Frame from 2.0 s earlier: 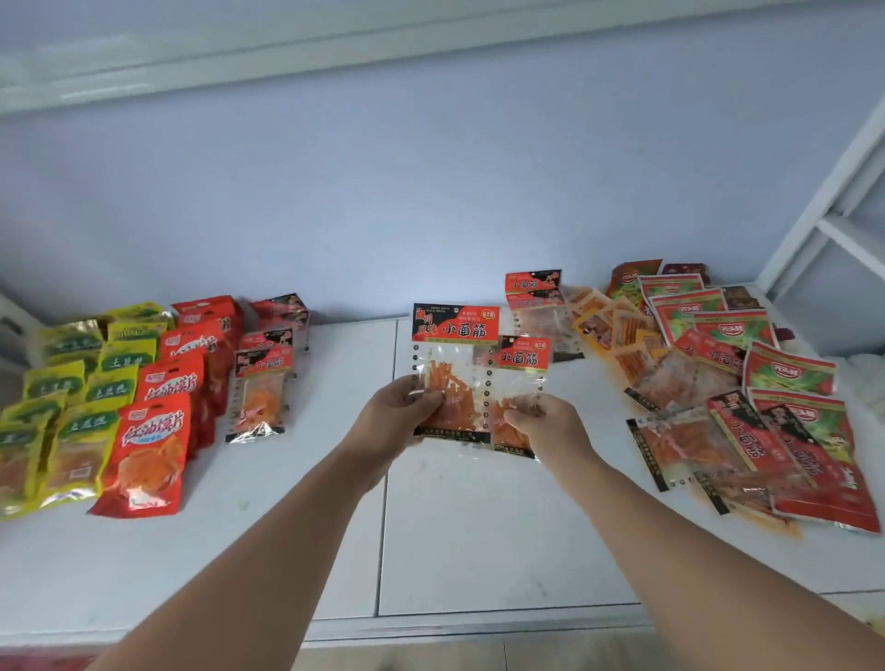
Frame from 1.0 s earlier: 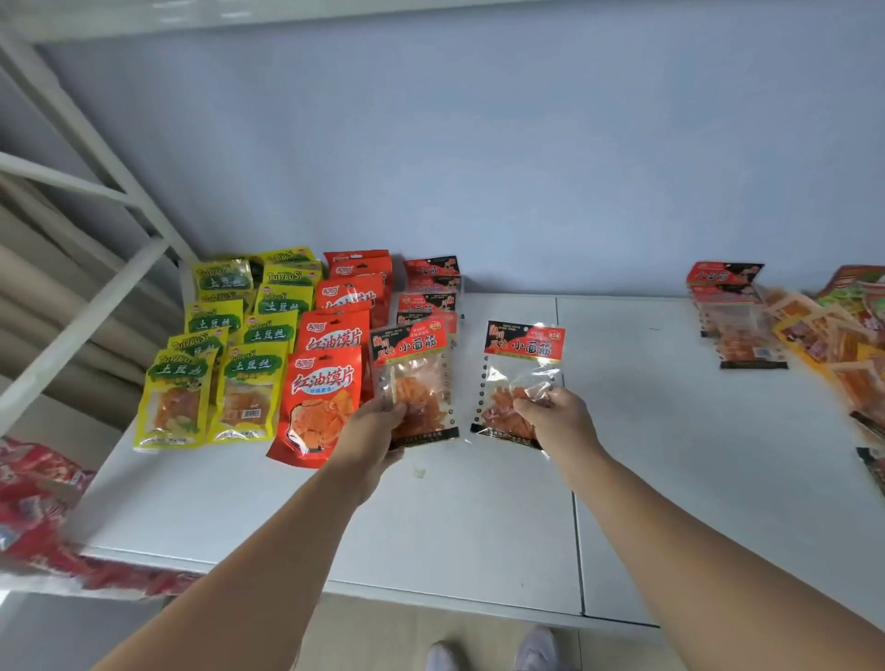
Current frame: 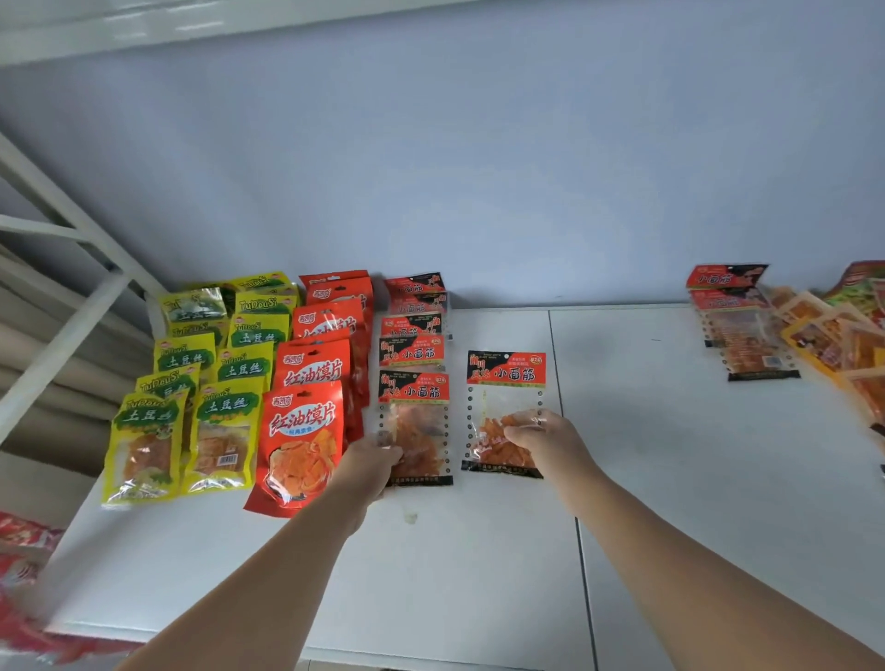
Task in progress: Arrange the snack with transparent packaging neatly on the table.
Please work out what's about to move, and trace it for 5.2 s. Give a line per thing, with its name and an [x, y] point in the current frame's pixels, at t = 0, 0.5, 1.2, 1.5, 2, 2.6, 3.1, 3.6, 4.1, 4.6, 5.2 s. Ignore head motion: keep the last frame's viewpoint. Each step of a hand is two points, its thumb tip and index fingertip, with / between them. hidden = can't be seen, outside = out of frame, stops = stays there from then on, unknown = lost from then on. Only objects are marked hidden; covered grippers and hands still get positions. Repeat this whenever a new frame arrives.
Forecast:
clear snack packet with red-black header: [415, 427] [397, 400] [403, 373] stops
clear snack packet with red-black header: [503, 412] [443, 439] [411, 445] [404, 446] [408, 437] stops
clear snack packet with red-black header: [744, 335] [744, 335] [744, 335] [744, 335] [744, 335] [744, 335] [744, 335] [744, 335] [744, 335] [729, 337] [706, 333]
left hand: [394, 450]/[401, 444] [389, 424]/[396, 425] [381, 419]/[366, 413] [383, 423]/[381, 409] [454, 435]/[458, 427] [654, 560]/[652, 543] [762, 600]/[753, 582] [768, 466]/[754, 476] [714, 359]/[701, 361] [720, 325]/[711, 328] [704, 322]/[694, 323]
right hand: [506, 429]/[506, 421] [448, 462]/[450, 453] [408, 456]/[440, 437] [417, 444]/[441, 432] [542, 478]/[549, 479] [877, 662]/[878, 646] outside outside [835, 350]/[827, 346] [789, 320]/[777, 315] [758, 300]/[746, 307]

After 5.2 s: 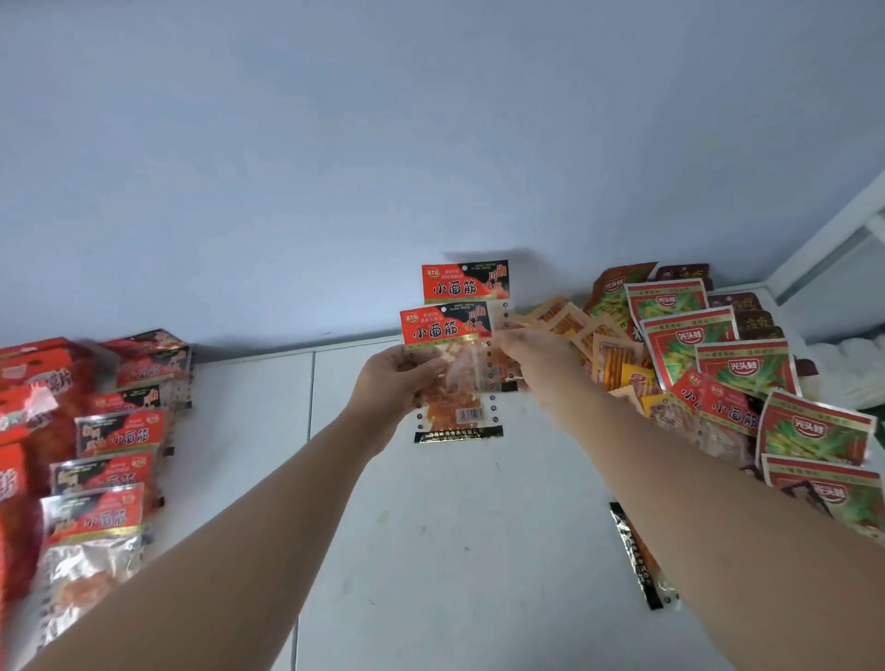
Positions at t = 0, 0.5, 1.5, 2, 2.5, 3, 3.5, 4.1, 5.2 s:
clear snack packet with red-black header: [452, 374] [404, 420] [312, 496] [197, 435] [191, 409] [222, 381] [243, 377] [235, 383] [227, 395]
clear snack packet with red-black header: [473, 302] [470, 393] [380, 518] [253, 418] [217, 327] [244, 322] [227, 321] stops
left hand: [441, 366]/[438, 365] [393, 419]/[387, 408] [278, 488]/[285, 483] [156, 428]/[165, 421] [153, 403]/[157, 397] [184, 379]/[182, 373] [193, 368]/[192, 350] [181, 364]/[167, 328] [294, 543]/[311, 523]
right hand: [494, 334]/[485, 342] [493, 399]/[481, 408] [393, 525]/[383, 529] [272, 429]/[257, 435] [244, 352]/[232, 346] [269, 348]/[262, 348] [245, 372]/[266, 354] [244, 374]/[261, 362] [369, 552]/[385, 543]

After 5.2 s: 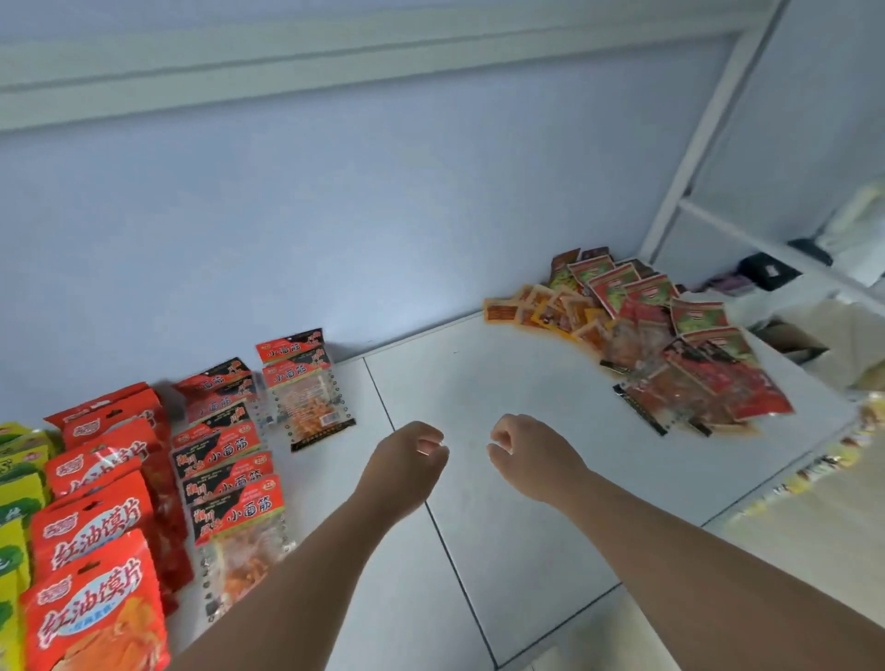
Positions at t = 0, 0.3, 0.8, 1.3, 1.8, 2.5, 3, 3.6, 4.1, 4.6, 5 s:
clear snack packet with red-black header: [671, 389] [671, 389] [671, 389] [671, 389] [656, 402] [626, 366] [585, 374] [483, 413] [321, 493] [302, 444] [318, 414]
clear snack packet with red-black header: [715, 392] [715, 392] [715, 392] [715, 392] [724, 391] [699, 373] [646, 369] [539, 420] [418, 466] [412, 426] [395, 444]
left hand: [439, 447]/[442, 437] [557, 468]/[555, 458] [654, 493]/[650, 482] [675, 402]/[657, 374] [669, 400]/[636, 364] [643, 370]/[641, 376] [609, 381]/[605, 379] [506, 433]/[501, 426] [321, 528]/[328, 520] [297, 461]/[299, 465] [309, 431]/[314, 435]
right hand: [491, 441]/[495, 439] [627, 471]/[623, 463] [763, 498]/[751, 494] [770, 435]/[760, 429] [741, 410]/[734, 417] [729, 372]/[725, 376] [658, 371]/[665, 367] [552, 426]/[547, 426] [429, 474]/[425, 475] [419, 436]/[414, 430] [404, 453]/[401, 445]

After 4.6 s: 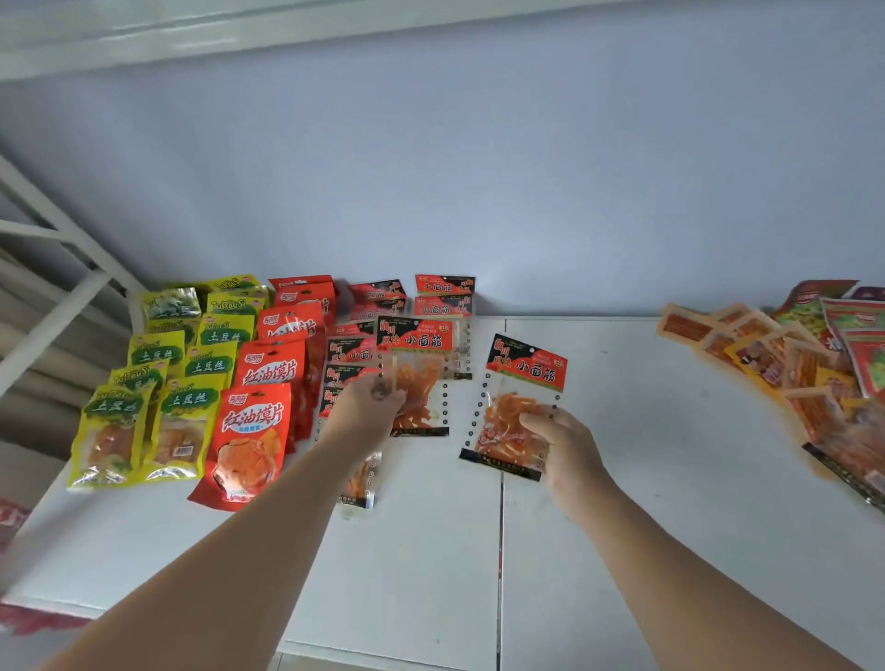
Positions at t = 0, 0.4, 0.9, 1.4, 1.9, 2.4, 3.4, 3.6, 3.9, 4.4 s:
clear snack packet with red-black header: [413, 376] [439, 354] [445, 317] stops
clear snack packet with red-black header: [516, 407] [493, 414] [446, 385] [434, 377] stops
left hand: [401, 390]/[401, 394] [424, 368]/[426, 373] [410, 346]/[411, 362] [402, 349]/[406, 350] [409, 369]/[417, 365] [483, 401]/[495, 404] [781, 605]/[802, 618] [797, 566]/[805, 581] [839, 497]/[829, 479] [882, 457]/[833, 411]
right hand: [516, 421]/[515, 411] [497, 428]/[498, 420] [452, 390]/[460, 399] [440, 381]/[458, 389] [485, 389]/[500, 392] [562, 444]/[561, 449] outside outside outside outside

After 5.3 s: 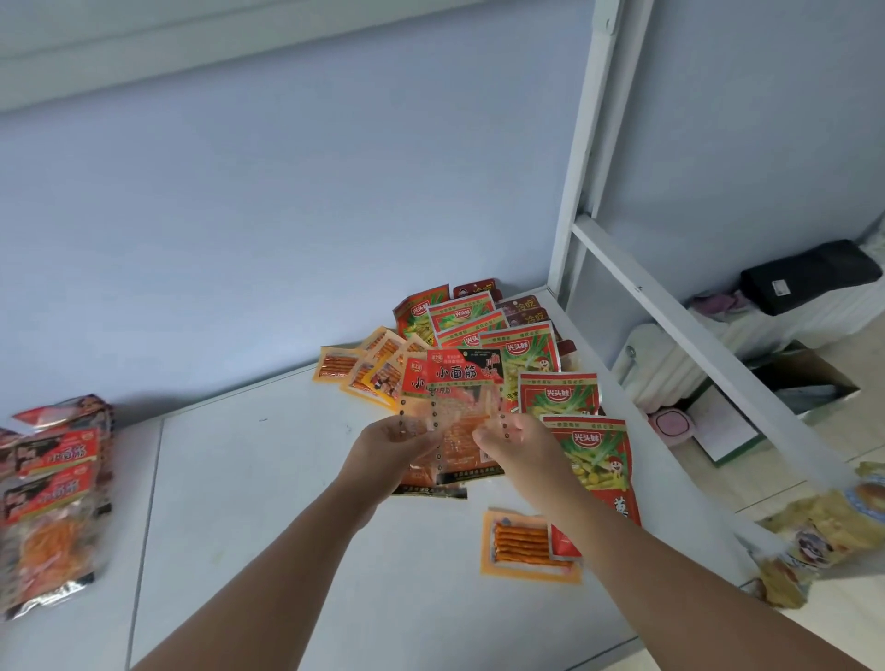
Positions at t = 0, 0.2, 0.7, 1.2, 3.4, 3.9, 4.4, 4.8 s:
clear snack packet with red-black header: [419, 422] [412, 425] [366, 437] [275, 473] [17, 552] [42, 531] stops
clear snack packet with red-black header: [466, 415] [463, 411] [446, 422] [370, 444] [50, 602] [36, 612] stops
left hand: [444, 433]/[441, 438] [436, 434]/[435, 436] [380, 470]/[379, 446] [288, 504]/[286, 486] outside/[24, 582] outside outside/[3, 598] [36, 613]/[66, 592]
right hand: [475, 429]/[493, 419] [472, 431]/[481, 430] [455, 452]/[459, 447] [372, 482]/[381, 464] [29, 639]/[26, 647] [18, 640]/[56, 627] [53, 613]/[89, 591] [107, 633]/[120, 628]

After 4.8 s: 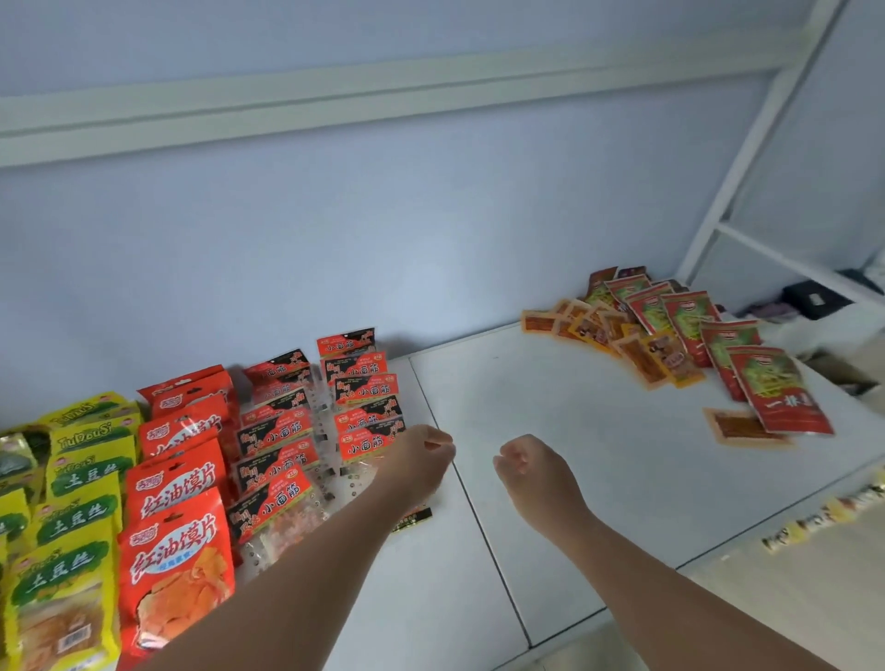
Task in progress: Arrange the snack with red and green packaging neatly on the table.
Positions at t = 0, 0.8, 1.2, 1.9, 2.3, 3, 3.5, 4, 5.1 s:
red and green snack packet: [779, 389] [779, 389] [779, 389] [765, 396] [754, 400] [756, 371] [726, 345] [617, 370] [476, 396]
red and green snack packet: [730, 343] [730, 343] [730, 343] [730, 343] [722, 344] [720, 324] [665, 328] [567, 344] [432, 347]
left hand: [448, 442]/[449, 438] [701, 488]/[708, 493] [705, 445]/[713, 455] [720, 377]/[706, 374] [731, 367]/[742, 365] [730, 340]/[733, 348] [684, 334]/[682, 336] [585, 360]/[588, 364] [429, 367]/[433, 371]
right hand: [501, 457]/[504, 458] [761, 514]/[755, 512] [775, 480]/[769, 478] [796, 401]/[815, 394] [781, 391]/[802, 389] [787, 368]/[783, 373] [762, 340]/[753, 337] [646, 371]/[646, 364] [493, 389]/[496, 386]

